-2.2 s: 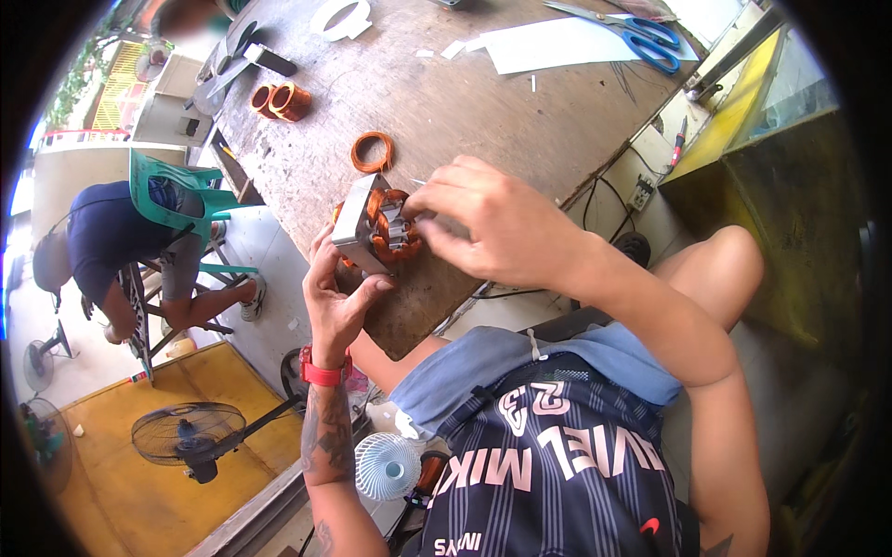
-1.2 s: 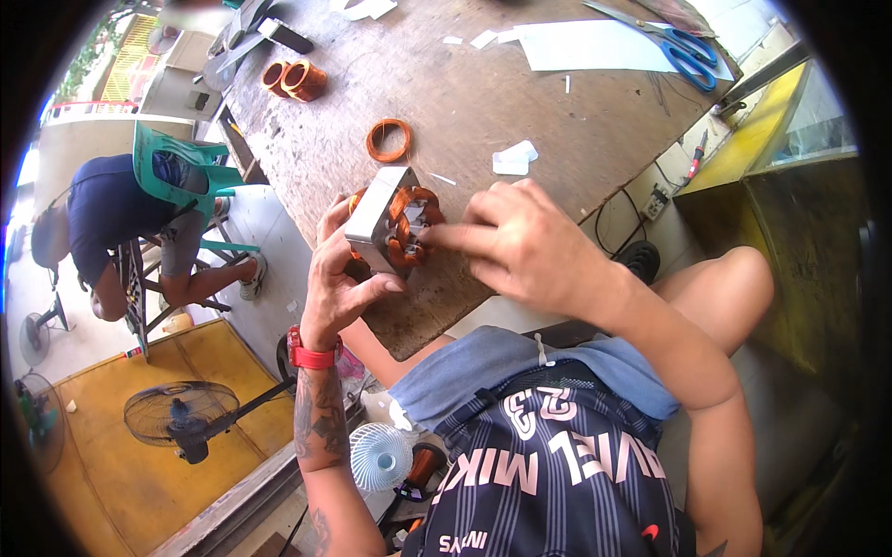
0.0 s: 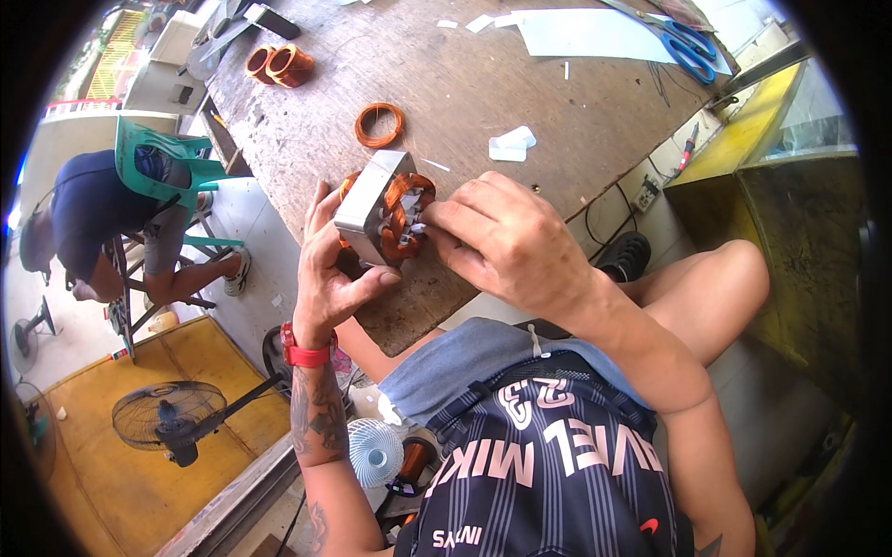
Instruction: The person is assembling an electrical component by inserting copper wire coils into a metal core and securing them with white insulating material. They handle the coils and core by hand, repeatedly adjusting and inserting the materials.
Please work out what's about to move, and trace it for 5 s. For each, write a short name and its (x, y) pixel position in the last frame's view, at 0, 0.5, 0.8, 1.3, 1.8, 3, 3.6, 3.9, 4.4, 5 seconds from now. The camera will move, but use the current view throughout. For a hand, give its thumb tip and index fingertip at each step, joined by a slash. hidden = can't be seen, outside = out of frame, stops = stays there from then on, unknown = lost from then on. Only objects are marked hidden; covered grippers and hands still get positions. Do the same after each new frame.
left hand: (400, 279)/(382, 216) (393, 284)/(375, 220) (398, 286)/(366, 213) (404, 275)/(355, 208) (374, 287)/(368, 277) (372, 207)/(374, 177) (328, 202)/(320, 170) (386, 196)/(372, 136) (398, 200)/(379, 135) (396, 196)/(378, 133)
right hand: (445, 242)/(434, 214) (442, 230)/(430, 214) (428, 225)/(420, 199) (468, 220)/(437, 203) (481, 295)/(464, 273) (418, 204)/(428, 166) (407, 198)/(419, 163) (416, 200)/(425, 166) (410, 194)/(423, 150) (446, 208)/(446, 189)

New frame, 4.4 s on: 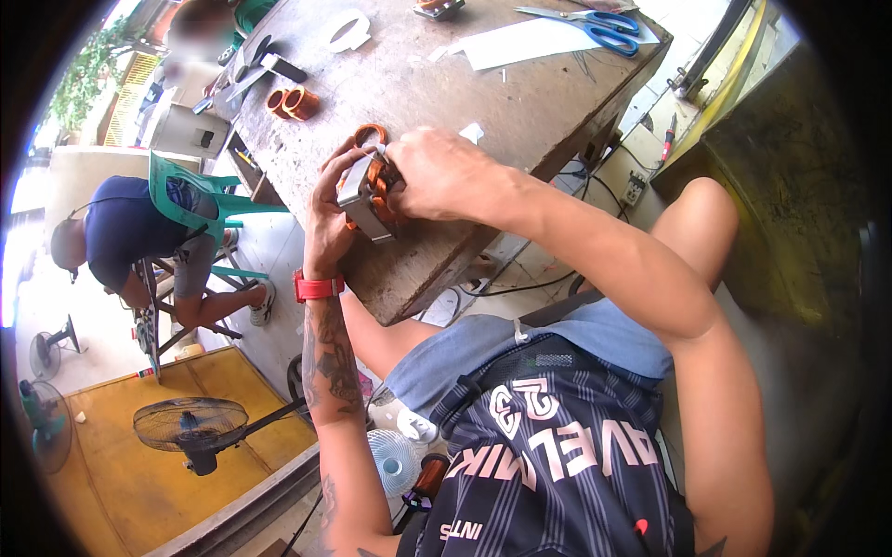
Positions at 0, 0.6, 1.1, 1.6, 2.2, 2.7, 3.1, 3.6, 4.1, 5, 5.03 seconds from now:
left hand: (387, 197)/(369, 148) (385, 194)/(369, 147) (384, 194)/(369, 147) (387, 195)/(372, 146) (327, 226)/(294, 175) (395, 224)/(359, 176) (385, 197)/(319, 138) (366, 194)/(311, 150) (403, 181)/(350, 145) (365, 171)/(351, 126) (355, 163)/(347, 127)
right hand: (395, 190)/(404, 157) (419, 194)/(415, 175) (410, 190)/(403, 168) (434, 205)/(406, 179) (453, 193)/(436, 170) (444, 246)/(440, 227) (429, 256)/(434, 223) (406, 237)/(425, 169) (387, 220)/(387, 144) (438, 208)/(434, 170) (441, 199)/(435, 167)

